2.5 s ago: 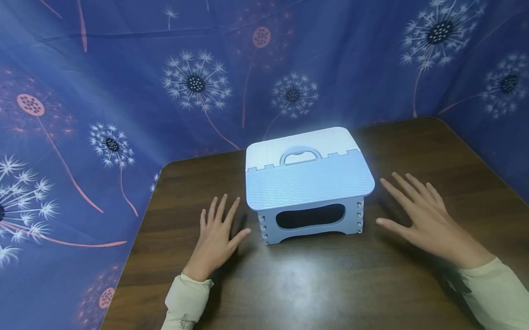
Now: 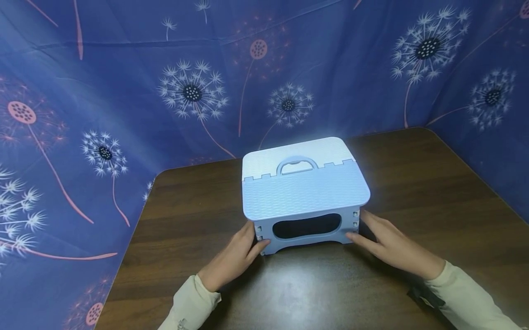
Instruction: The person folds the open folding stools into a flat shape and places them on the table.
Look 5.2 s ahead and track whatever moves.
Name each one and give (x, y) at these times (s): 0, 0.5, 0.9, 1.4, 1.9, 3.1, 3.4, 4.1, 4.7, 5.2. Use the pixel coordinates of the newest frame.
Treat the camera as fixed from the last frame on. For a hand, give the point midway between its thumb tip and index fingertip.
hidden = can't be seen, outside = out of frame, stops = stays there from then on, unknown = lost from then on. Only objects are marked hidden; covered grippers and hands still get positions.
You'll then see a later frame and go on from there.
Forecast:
left hand: (271, 226) (273, 228) (272, 237) (275, 234) (274, 235) (274, 232) (273, 238) stops

